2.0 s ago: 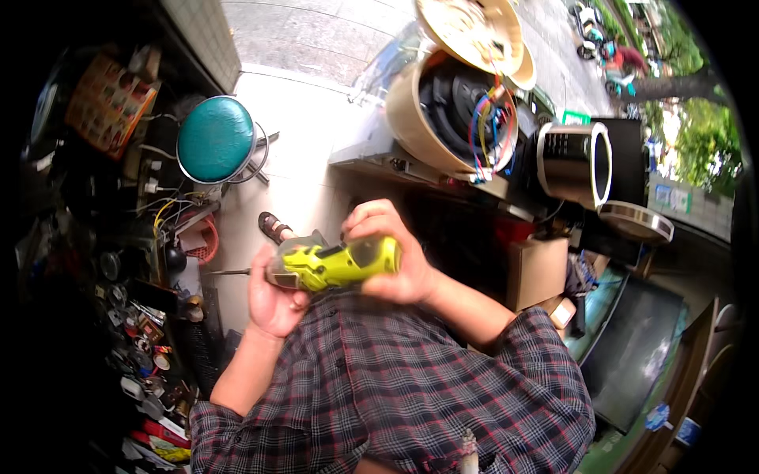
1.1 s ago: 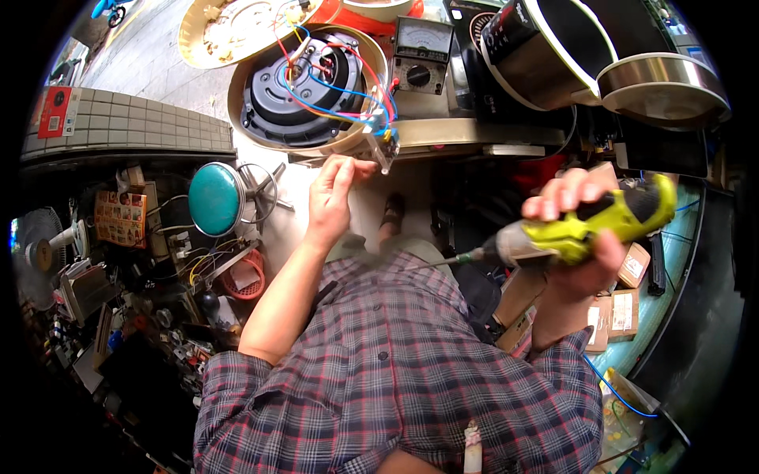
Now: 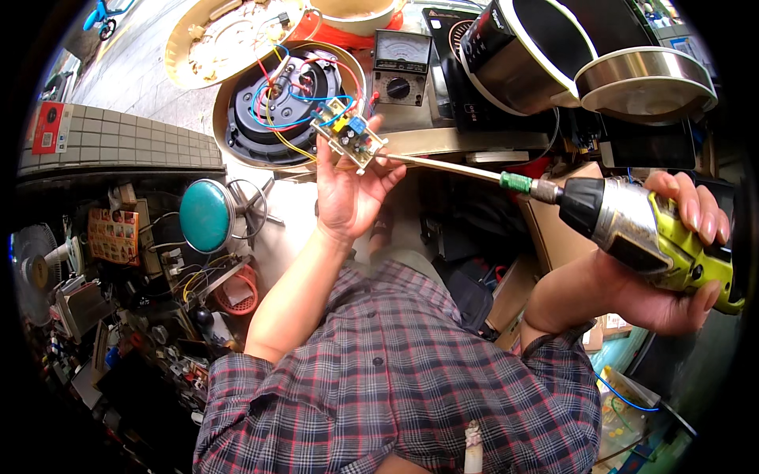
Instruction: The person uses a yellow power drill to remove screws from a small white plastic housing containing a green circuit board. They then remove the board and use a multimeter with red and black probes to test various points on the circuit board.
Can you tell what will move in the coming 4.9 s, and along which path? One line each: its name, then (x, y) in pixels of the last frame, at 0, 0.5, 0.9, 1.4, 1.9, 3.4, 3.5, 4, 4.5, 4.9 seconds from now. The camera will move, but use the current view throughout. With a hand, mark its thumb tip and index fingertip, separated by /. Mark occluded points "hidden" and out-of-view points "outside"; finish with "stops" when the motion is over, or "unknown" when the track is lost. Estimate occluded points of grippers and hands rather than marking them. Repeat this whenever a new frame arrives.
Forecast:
yellow power drill: (658, 241) (602, 168) (575, 150) (570, 142) (569, 89) (595, 121) (604, 128) (545, 163) (453, 166) (405, 140)
green circuit board: (349, 134) (345, 162) (343, 161) (342, 160) (343, 158) (344, 156) (345, 156) (335, 165) stops
white plastic housing: (356, 152) (349, 180) (344, 178) (343, 176) (340, 172) (335, 164) (336, 163) (328, 178) stops
left hand: (313, 139)/(373, 125) (321, 145)/(366, 137) (321, 145)/(363, 135) (319, 146)/(361, 136) (319, 142)/(362, 135) (321, 142)/(363, 137) (320, 142)/(362, 137) (313, 152)/(356, 145) (307, 151)/(353, 145) (312, 150)/(359, 146)
right hand: (702, 311)/(718, 237) (705, 294)/(716, 144) (691, 248)/(683, 91) (669, 200)/(646, 69) (596, 67)/(558, 15) (628, 113)/(592, 40) (644, 125)/(609, 45) (584, 164)/(570, 140) (477, 169)/(457, 168) (418, 146)/(393, 164)

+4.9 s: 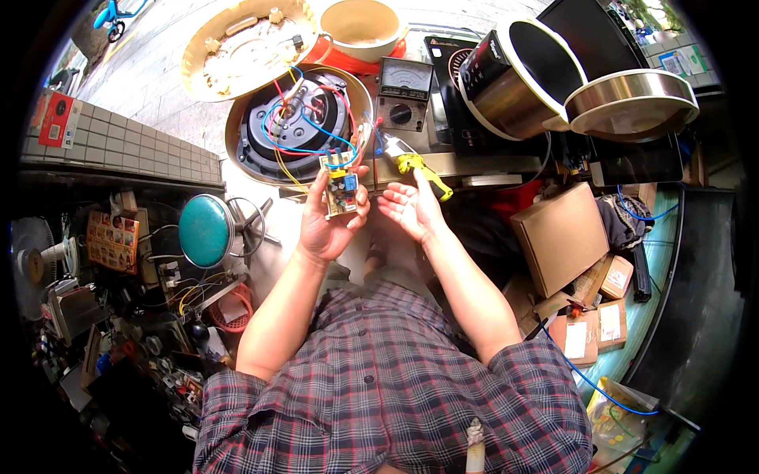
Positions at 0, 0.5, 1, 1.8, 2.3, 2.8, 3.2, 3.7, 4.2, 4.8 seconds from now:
yellow power drill: (410, 162) (410, 162) (410, 162) (410, 162) (410, 162) (410, 162) (410, 162) (407, 162) (462, 257) (513, 269)
green circuit board: (342, 185) (348, 182) (351, 180) (353, 173) (351, 176) (353, 176) (348, 184) (342, 190) (340, 193) (321, 184)
white plastic housing: (337, 201) (338, 194) (336, 172) (344, 172) (339, 162) (341, 162) (335, 186) (332, 197) (334, 206) (321, 199)
left hand: (320, 170)/(364, 168) (330, 170)/(359, 169) (339, 172)/(361, 177) (358, 180)/(362, 170) (337, 167)/(358, 174) (340, 170)/(359, 170) (327, 170)/(356, 174) (321, 170)/(362, 168) (323, 173)/(354, 172) (330, 171)/(336, 167)
right hand: (417, 170)/(393, 187) (365, 158)/(367, 152) (359, 162)/(360, 154) (360, 164)/(361, 162) (361, 162)/(361, 154) (361, 160)/(360, 154) (378, 163)/(374, 151) (412, 184)/(421, 154) (469, 272)/(456, 255) (527, 302)/(514, 257)

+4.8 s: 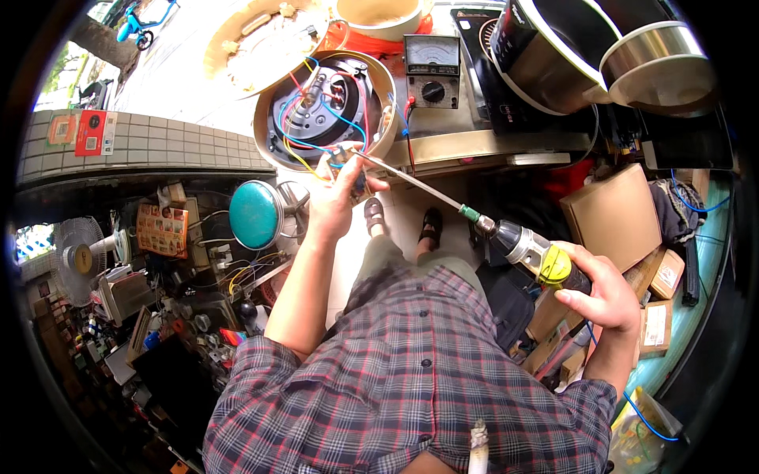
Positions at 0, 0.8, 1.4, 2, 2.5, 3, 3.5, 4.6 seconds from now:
yellow power drill: (549, 262) (550, 205) (498, 155) (451, 218) (527, 149) (496, 44) (354, 66) (503, 24)
green circuit board: (347, 169) (306, 185) (312, 196) (316, 186) stops
white plastic housing: (349, 184) (308, 204) (312, 193) (317, 180) stops
left hand: (355, 156)/(363, 151) (314, 169)/(315, 162) (322, 199)/(289, 180) (321, 215)/(356, 198) (414, 186)/(470, 167) (410, 262)/(417, 248) (363, 273)/(363, 273) (368, 261)/(370, 256)
right hand: (561, 300)/(552, 247) (561, 229)/(546, 201) (512, 172)/(489, 158) (484, 249)/(453, 193) (608, 201)/(574, 87) outside (361, 44)/(352, 18) outside

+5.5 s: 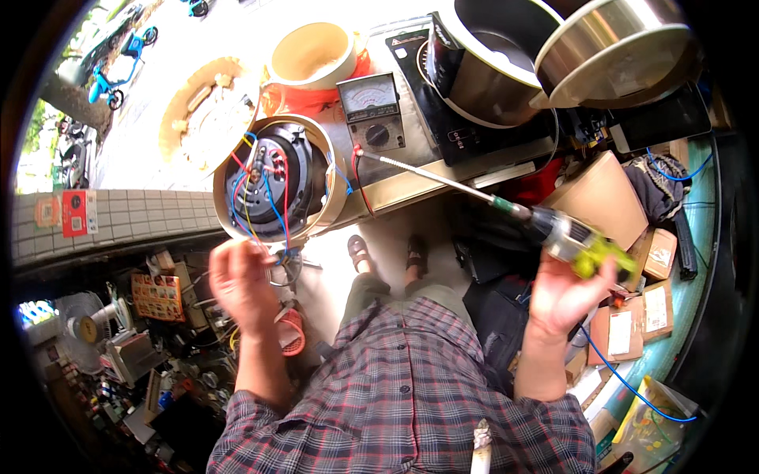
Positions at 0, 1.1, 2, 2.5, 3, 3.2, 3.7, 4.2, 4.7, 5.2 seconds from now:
yellow power drill: (584, 249) (452, 219) (395, 180) (387, 184) stops
green circuit board: (285, 255) (285, 255) (285, 255) (295, 261) (299, 260) (292, 261) (279, 260) (280, 246) (313, 209) (322, 216)
white plastic housing: (278, 251) (278, 251) (278, 251) (305, 269) (312, 270) (308, 272) (288, 267) (287, 249) (295, 261) (318, 262)
left hand: (237, 245)/(241, 236) (204, 154)/(212, 148) (297, 280)/(289, 262) (308, 271)/(304, 251) (308, 266)/(312, 241) (307, 262)/(315, 234) (285, 268)/(310, 233) (292, 255)/(307, 232) (279, 260)/(311, 246) (302, 262)/(324, 250)
right hand: (612, 261)/(596, 230) (487, 228)/(465, 223) (425, 178)/(398, 186) (408, 190)/(389, 209) (365, 267)/(365, 250) (327, 267)/(321, 244) (306, 258)/(310, 246) (307, 239)/(314, 238) (353, 197)/(330, 203) (361, 215)/(352, 229)

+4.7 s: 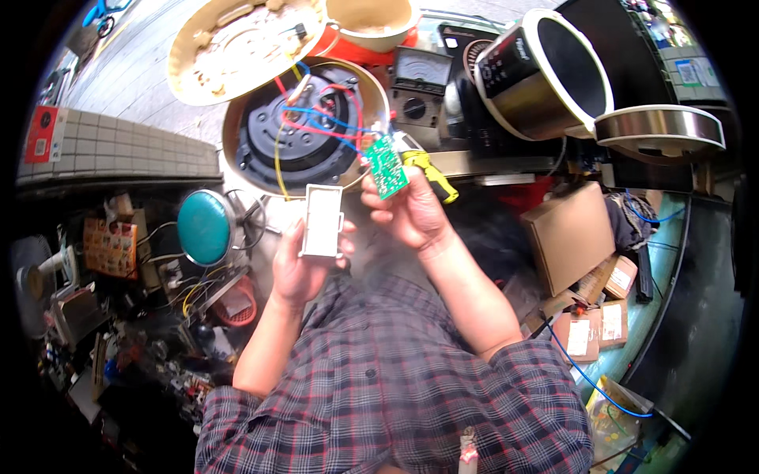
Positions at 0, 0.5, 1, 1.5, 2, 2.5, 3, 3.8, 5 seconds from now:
green circuit board: (385, 166) (369, 176) (358, 192) (358, 192) (358, 192) (358, 192) (358, 192) (395, 194) (388, 170)
white plastic housing: (321, 220) (337, 226) (337, 250) (452, 153) stops
left hand: (295, 216)/(335, 208) (314, 223)/(339, 215) (322, 252)/(321, 227) outside/(454, 452) (341, 274)/(345, 241) (242, 245)/(247, 241) (273, 227)/(277, 222) (353, 196)/(368, 184) (354, 141)/(364, 145)
right hand: (402, 164)/(372, 165) (387, 185)/(375, 197) (347, 265)/(345, 255) (458, 160)/(458, 150) (463, 177)/(467, 163) (407, 269)/(399, 258) (347, 217)/(377, 184) (415, 184)/(376, 186) (406, 160)/(377, 170)

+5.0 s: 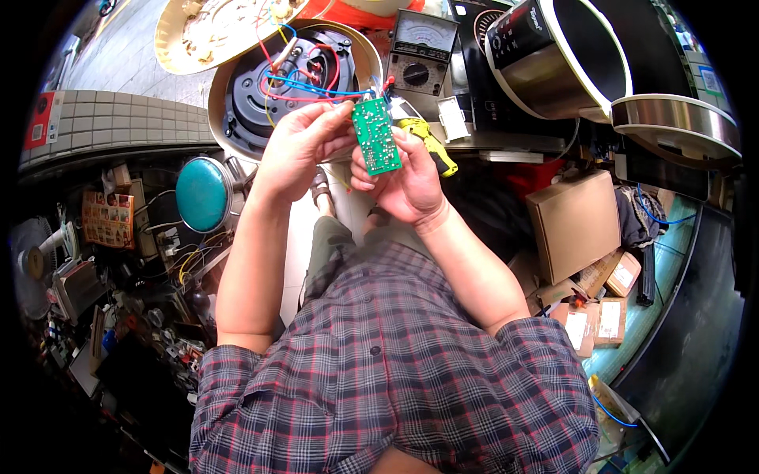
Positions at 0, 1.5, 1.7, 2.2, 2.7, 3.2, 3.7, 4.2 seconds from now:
green circuit board: (376, 136) (377, 136) (377, 138) (379, 139) (387, 138) (366, 136) (238, 181) (272, 179)
left hand: (341, 105)/(354, 109) (338, 104)/(355, 106) (337, 105)/(355, 107) (340, 105)/(357, 107) (346, 106)/(363, 121) (335, 144)/(346, 132) (211, 174)/(261, 160) (240, 166)/(291, 153)
right hand: (398, 127)/(366, 137) (403, 126)/(356, 133) (402, 127)/(354, 132) (405, 128)/(360, 134) (412, 128)/(365, 130) (365, 168)/(370, 135) (380, 211)/(378, 198) (397, 143)/(398, 135)

